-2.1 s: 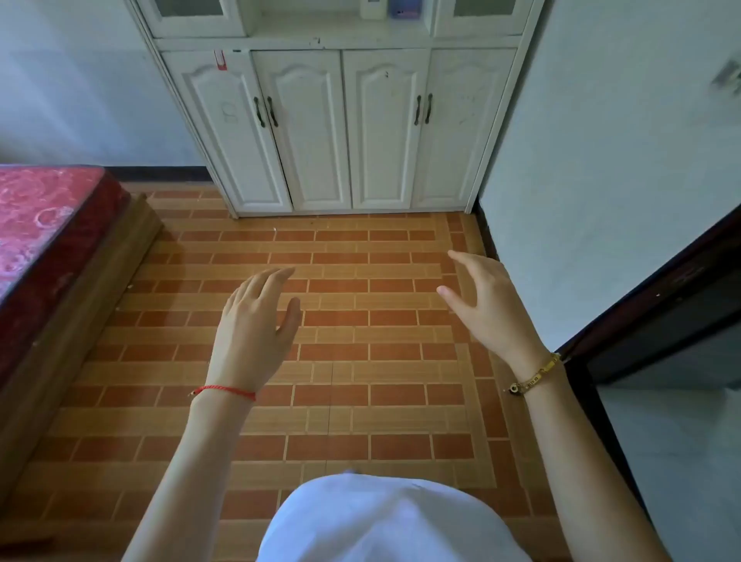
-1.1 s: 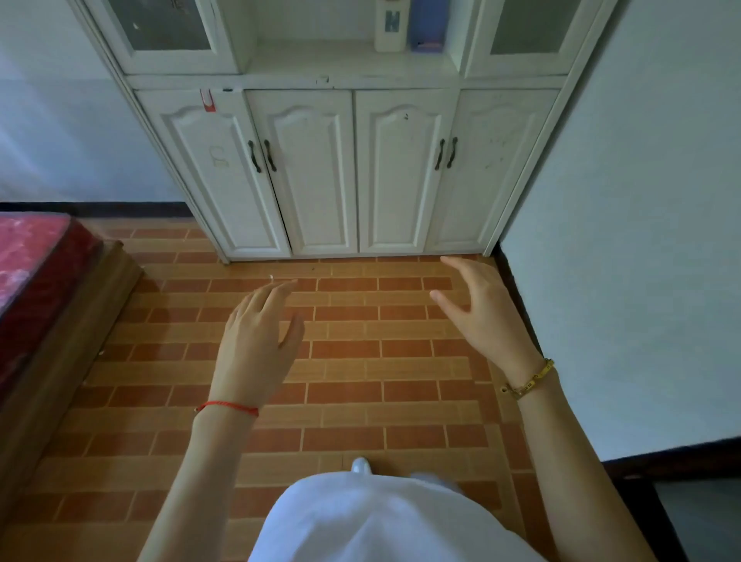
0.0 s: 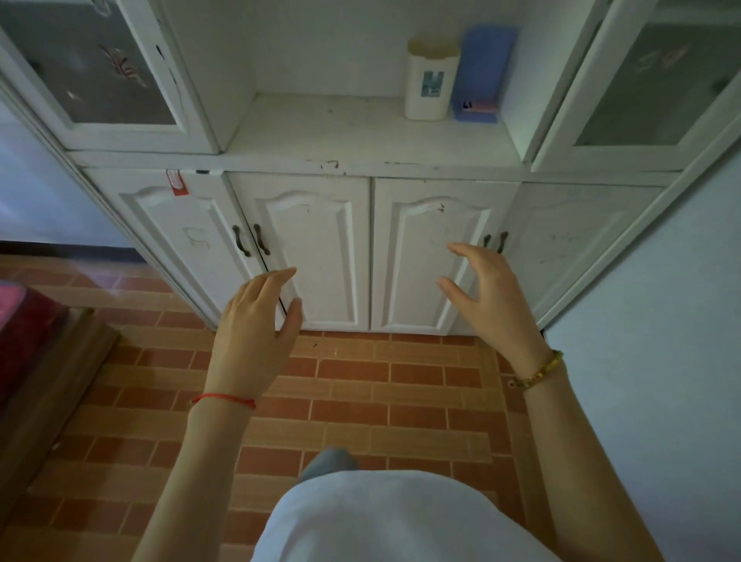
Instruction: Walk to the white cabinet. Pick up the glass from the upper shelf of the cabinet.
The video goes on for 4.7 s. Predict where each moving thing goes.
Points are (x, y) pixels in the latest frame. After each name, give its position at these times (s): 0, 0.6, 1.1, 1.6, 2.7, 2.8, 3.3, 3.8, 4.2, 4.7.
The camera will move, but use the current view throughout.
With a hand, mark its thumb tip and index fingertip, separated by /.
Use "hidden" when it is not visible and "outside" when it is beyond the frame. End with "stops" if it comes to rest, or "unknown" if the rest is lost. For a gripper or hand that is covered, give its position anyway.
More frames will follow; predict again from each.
left hand: (297, 303)/(291, 272) (317, 178)/(314, 159) (326, 132)/(326, 117) (351, 39)/(353, 18) outside outside outside outside outside outside
right hand: (439, 279)/(450, 245) (405, 176)/(414, 157) (401, 136)/(411, 118) (425, 41)/(437, 17) outside outside unknown

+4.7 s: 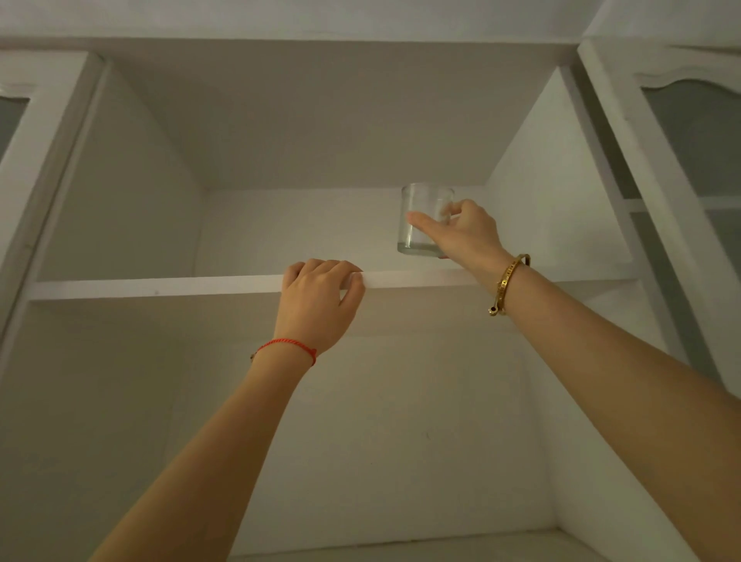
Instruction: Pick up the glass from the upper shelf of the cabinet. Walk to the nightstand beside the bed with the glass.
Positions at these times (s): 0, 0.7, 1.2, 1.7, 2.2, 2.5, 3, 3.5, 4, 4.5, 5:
clear drinking glass: (425, 220) (401, 308) (360, 542) outside outside outside hidden hidden hidden hidden hidden
left hand: (351, 273)/(359, 280) (335, 351)/(341, 323) outside/(285, 542) outside unknown
right hand: (408, 212)/(440, 210) (383, 306)/(408, 289) (344, 554)/(373, 482) outside outside unknown

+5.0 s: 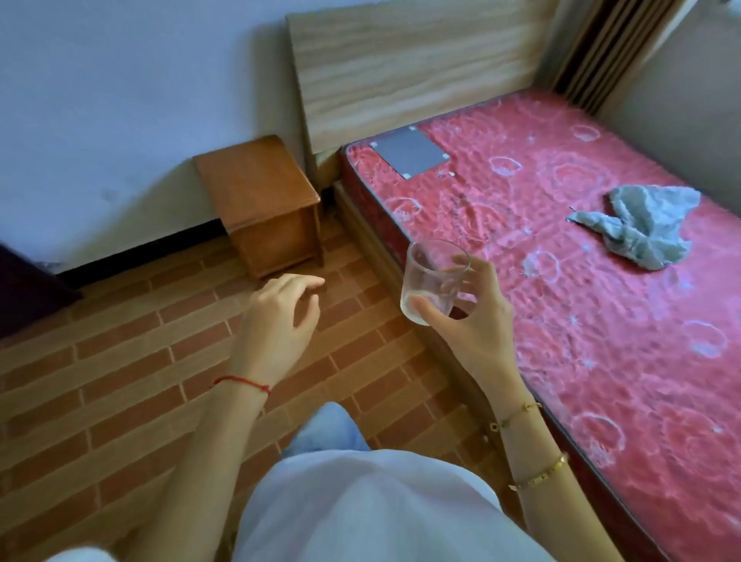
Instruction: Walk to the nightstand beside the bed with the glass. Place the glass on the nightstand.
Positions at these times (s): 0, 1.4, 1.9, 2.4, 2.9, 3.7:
clear drinking glass: (433, 283) (251, 58) (248, 66) (248, 110) (249, 140) (243, 142)
left hand: (313, 298)/(320, 284) (195, 85)/(197, 84) (215, 100)/(214, 97) (224, 144)/(219, 142) (235, 182)/(227, 178) (235, 182)/(227, 178)
right hand: (414, 298)/(451, 258) (244, 66)/(259, 46) (244, 72)/(253, 58) (243, 116)/(251, 105) (245, 146)/(252, 136) (240, 149)/(248, 137)

